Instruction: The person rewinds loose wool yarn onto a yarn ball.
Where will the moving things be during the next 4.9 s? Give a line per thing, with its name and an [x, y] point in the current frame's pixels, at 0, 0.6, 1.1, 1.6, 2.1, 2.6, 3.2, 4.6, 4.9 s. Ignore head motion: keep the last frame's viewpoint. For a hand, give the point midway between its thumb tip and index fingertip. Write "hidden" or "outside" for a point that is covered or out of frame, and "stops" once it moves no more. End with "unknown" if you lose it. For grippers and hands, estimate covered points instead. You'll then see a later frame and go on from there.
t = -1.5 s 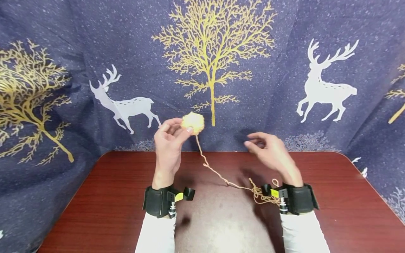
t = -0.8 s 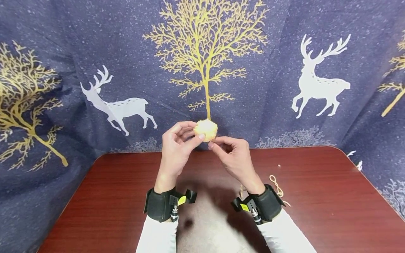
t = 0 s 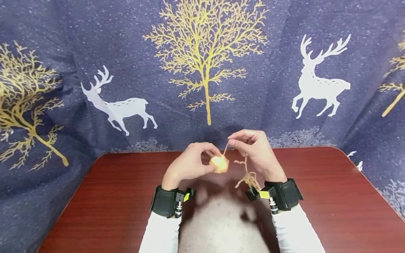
pale orange yarn ball with strand: [219, 164] [230, 151] [198, 123] [216, 163] [234, 169] [204, 124] [216, 146] [214, 141] [218, 151]
left hand: [217, 163] [223, 151] [195, 125] [214, 161] [227, 167] [199, 127] [214, 147] [211, 141] [214, 152]
right hand: [228, 141] [228, 139] [218, 149] [229, 143] [234, 134] [221, 147] [230, 146] [219, 150] [223, 147]

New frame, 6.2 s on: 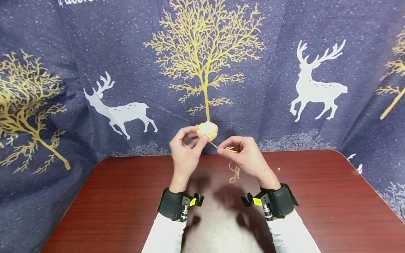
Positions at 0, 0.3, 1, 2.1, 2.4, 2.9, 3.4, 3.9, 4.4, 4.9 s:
pale orange yarn ball with strand: [207, 131] [210, 136] [212, 140] [216, 158] [214, 159] [220, 166] [203, 128] [211, 144] [225, 159] [223, 163]
left hand: [202, 132] [204, 131] [207, 135] [214, 150] [214, 155] [219, 158] [197, 130] [209, 141] [222, 157] [219, 158]
right hand: [218, 151] [219, 149] [222, 147] [248, 128] [268, 120] [259, 123] [221, 149] [221, 151] [227, 147] [227, 146]

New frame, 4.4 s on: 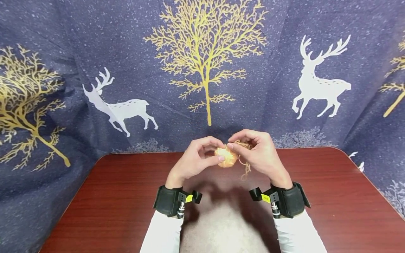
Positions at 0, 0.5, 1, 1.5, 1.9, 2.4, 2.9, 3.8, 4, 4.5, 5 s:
pale orange yarn ball with strand: [226, 157] [225, 161] [210, 130] [220, 160] [226, 160] [203, 126] [209, 142] [212, 133] [208, 128] [213, 144] [230, 170]
left hand: [223, 154] [221, 156] [205, 129] [219, 158] [221, 158] [196, 127] [208, 141] [205, 133] [202, 128] [213, 145] [225, 169]
right hand: [229, 144] [229, 144] [218, 150] [227, 147] [229, 146] [221, 146] [222, 148] [221, 146] [218, 148] [226, 148] [238, 138]

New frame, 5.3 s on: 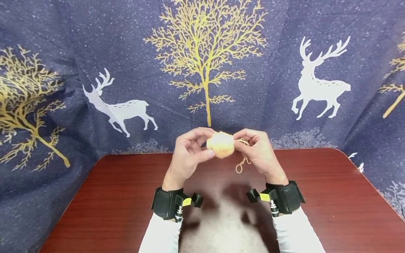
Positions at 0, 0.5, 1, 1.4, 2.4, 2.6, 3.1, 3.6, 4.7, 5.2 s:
pale orange yarn ball with strand: [221, 144] [200, 125] [215, 150] [228, 168] [217, 161] [224, 169] [211, 133] [215, 143] [216, 147] [213, 136]
left hand: [214, 145] [197, 128] [213, 151] [224, 167] [216, 159] [219, 166] [205, 135] [214, 144] [208, 145] [206, 136]
right hand: [230, 142] [217, 155] [228, 145] [234, 134] [225, 143] [227, 140] [218, 150] [215, 158] [221, 151] [214, 155]

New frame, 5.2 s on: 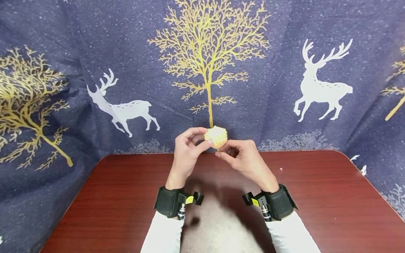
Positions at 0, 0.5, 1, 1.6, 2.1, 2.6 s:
pale orange yarn ball with strand: [216, 137] [214, 137] [217, 144] [222, 140] [218, 166] [217, 170]
left hand: [209, 137] [210, 137] [214, 142] [219, 143] [215, 165] [211, 166]
right hand: [216, 155] [221, 149] [222, 146] [225, 140] [222, 167] [221, 172]

